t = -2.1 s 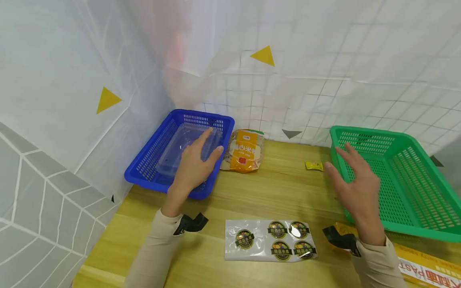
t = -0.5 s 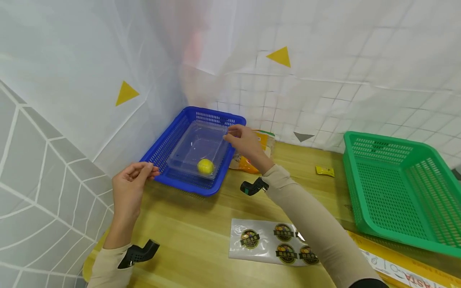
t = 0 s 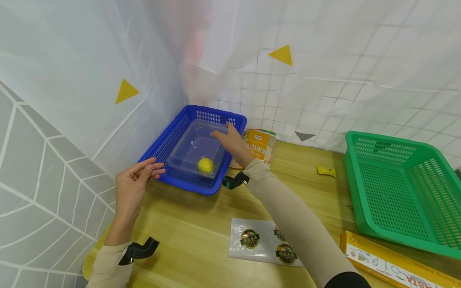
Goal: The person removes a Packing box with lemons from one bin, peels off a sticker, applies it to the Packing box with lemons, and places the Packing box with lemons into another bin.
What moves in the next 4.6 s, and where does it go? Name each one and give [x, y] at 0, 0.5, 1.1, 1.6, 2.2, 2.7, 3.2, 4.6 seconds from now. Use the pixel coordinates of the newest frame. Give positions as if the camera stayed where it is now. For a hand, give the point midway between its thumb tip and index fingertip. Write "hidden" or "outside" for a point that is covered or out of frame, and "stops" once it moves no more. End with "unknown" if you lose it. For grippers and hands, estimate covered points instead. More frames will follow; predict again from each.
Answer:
clear plastic box with a lemon: [201, 148] [198, 148] [189, 148] [193, 138] [204, 134] [212, 133] [235, 136] [291, 173]
left hand: [159, 162] [157, 162] [160, 167] [159, 168] [150, 170] [158, 172] stops
right hand: [224, 128] [222, 136] [212, 140] [215, 134] [228, 128] [239, 125] [267, 129] [318, 179]

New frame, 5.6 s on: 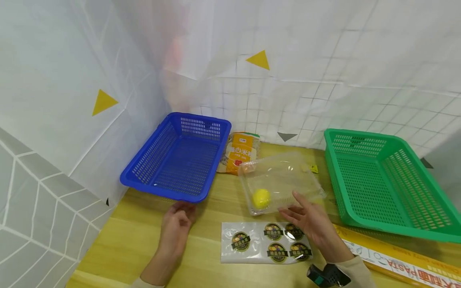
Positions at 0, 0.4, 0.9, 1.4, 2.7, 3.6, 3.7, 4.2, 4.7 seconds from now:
round black and gold sticker: [241, 241] [241, 241] [241, 241] [241, 241] [241, 241] [250, 226] [251, 223] [261, 208] [272, 181]
left hand: [193, 210] [235, 204] [248, 197] [252, 191] [239, 218] [248, 221] [250, 223] [260, 210] [271, 181]
right hand: [304, 195] [299, 205] [318, 186] [314, 196] [259, 235] [260, 231] [262, 228] [272, 207] [282, 180]

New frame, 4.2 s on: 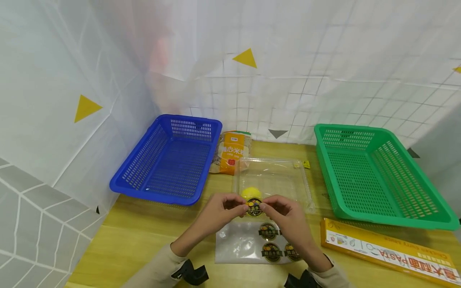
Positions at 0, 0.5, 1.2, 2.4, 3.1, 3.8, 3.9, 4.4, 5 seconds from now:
round black and gold sticker: [254, 207] [265, 179] [267, 173] stops
left hand: [254, 209] [263, 179] [267, 172] [267, 175] [265, 176] [241, 159] [239, 158] [241, 158] [237, 157]
right hand: [266, 205] [275, 178] [276, 171] [275, 177] [272, 184] [305, 165] [309, 164] [311, 164] [315, 164]

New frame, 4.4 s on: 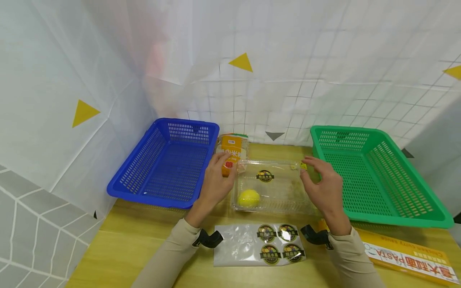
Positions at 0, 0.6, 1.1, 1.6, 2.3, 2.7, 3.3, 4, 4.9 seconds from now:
clear plastic box with a lemon: [271, 186] [271, 186] [271, 186] [271, 186] [275, 186] [280, 197] [275, 178] [279, 165] [317, 165]
round black and gold sticker: [265, 176] [265, 176] [265, 176] [265, 176] [270, 178] [275, 185] [269, 165] [272, 153] [313, 154]
left hand: [239, 160] [235, 159] [238, 160] [243, 173] [243, 168] [251, 176] [245, 166] [252, 160] [291, 160]
right hand: [308, 165] [312, 165] [312, 166] [303, 173] [313, 166] [314, 166] [356, 170] [448, 204] [451, 214]

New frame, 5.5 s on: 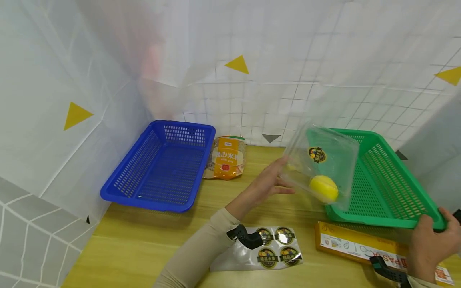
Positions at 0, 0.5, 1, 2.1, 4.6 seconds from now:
clear plastic box with a lemon: [320, 166] [328, 167] [339, 167] [354, 166] [362, 171]
round black and gold sticker: [317, 155] [326, 156] [335, 154] [354, 154] [360, 170]
left hand: [295, 158] [299, 166] [310, 169] [332, 167] [365, 190]

